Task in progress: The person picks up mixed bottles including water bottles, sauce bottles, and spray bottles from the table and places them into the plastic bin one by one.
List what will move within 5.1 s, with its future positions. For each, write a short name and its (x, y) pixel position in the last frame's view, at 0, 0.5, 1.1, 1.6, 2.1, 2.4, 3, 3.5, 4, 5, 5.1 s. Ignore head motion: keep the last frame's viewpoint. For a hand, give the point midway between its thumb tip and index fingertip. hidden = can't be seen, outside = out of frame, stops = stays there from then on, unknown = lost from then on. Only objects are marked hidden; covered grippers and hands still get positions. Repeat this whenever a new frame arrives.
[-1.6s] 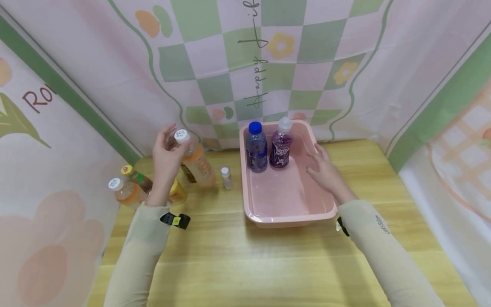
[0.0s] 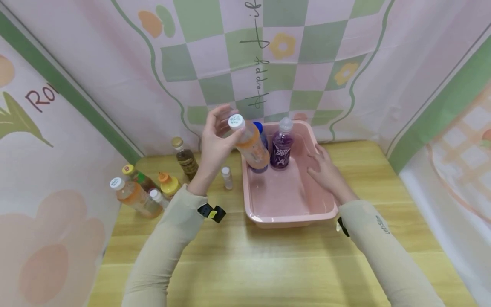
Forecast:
orange drink bottle with white cap: (251, 146) (257, 154) (257, 160) (258, 164) (259, 167) stops
left hand: (247, 118) (261, 128) (265, 138) (267, 143) (268, 145) (268, 145) (267, 144) stops

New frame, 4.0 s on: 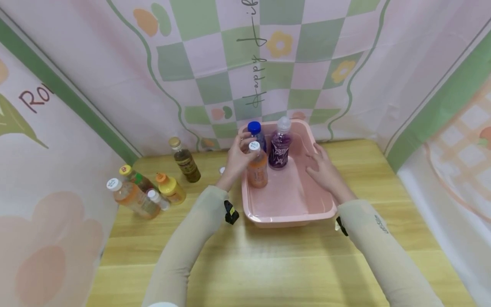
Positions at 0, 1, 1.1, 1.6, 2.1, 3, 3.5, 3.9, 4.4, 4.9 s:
left hand: (265, 142) (264, 140) (263, 140) (252, 136) (222, 125) (177, 133) (178, 136) (179, 139) (179, 140) (185, 140)

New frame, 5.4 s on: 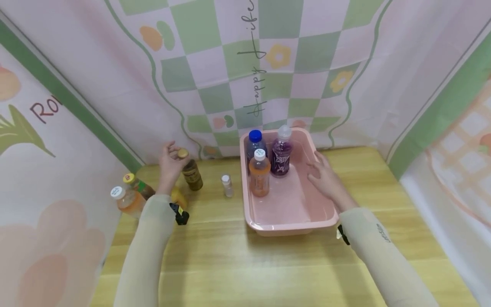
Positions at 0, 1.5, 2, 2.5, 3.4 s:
amber drink bottle with gold cap: (191, 172) (186, 168) (190, 157) (201, 144) (247, 142)
left hand: (192, 149) (180, 140) (184, 121) (195, 103) (247, 92)

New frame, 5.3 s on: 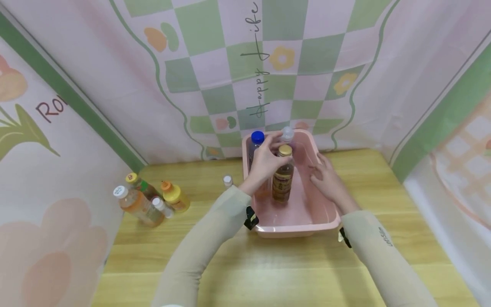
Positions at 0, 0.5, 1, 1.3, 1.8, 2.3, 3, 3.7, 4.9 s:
left hand: (297, 144) (300, 146) (303, 148) (303, 149) (301, 146) (306, 143) (324, 148) (298, 153) (186, 132)

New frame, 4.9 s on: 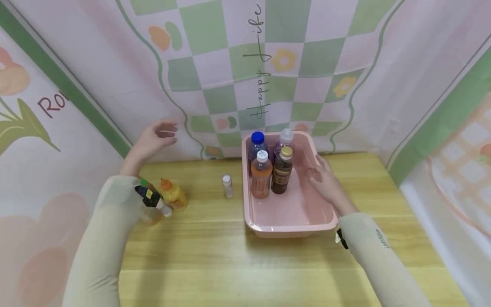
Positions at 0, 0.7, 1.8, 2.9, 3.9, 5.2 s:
orange drink bottle with white cap: (149, 215) (149, 215) (149, 215) (139, 203) (113, 186) (148, 150)
left hand: (187, 131) (147, 147) (137, 177) (130, 182) (89, 163) (117, 116)

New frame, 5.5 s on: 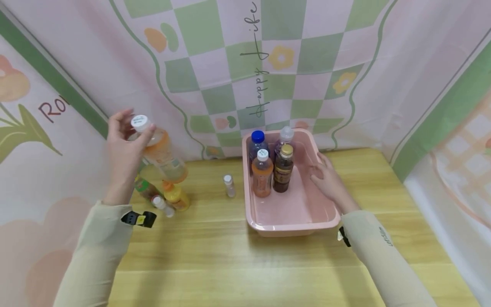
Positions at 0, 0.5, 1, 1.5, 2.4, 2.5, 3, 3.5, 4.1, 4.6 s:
orange drink bottle with white cap: (161, 151) (198, 152) (223, 153) (242, 151) (267, 178) (268, 181) (266, 188) (263, 192) stops
left hand: (154, 117) (198, 120) (226, 119) (246, 114) (281, 147) (282, 150) (279, 163) (276, 168) stops

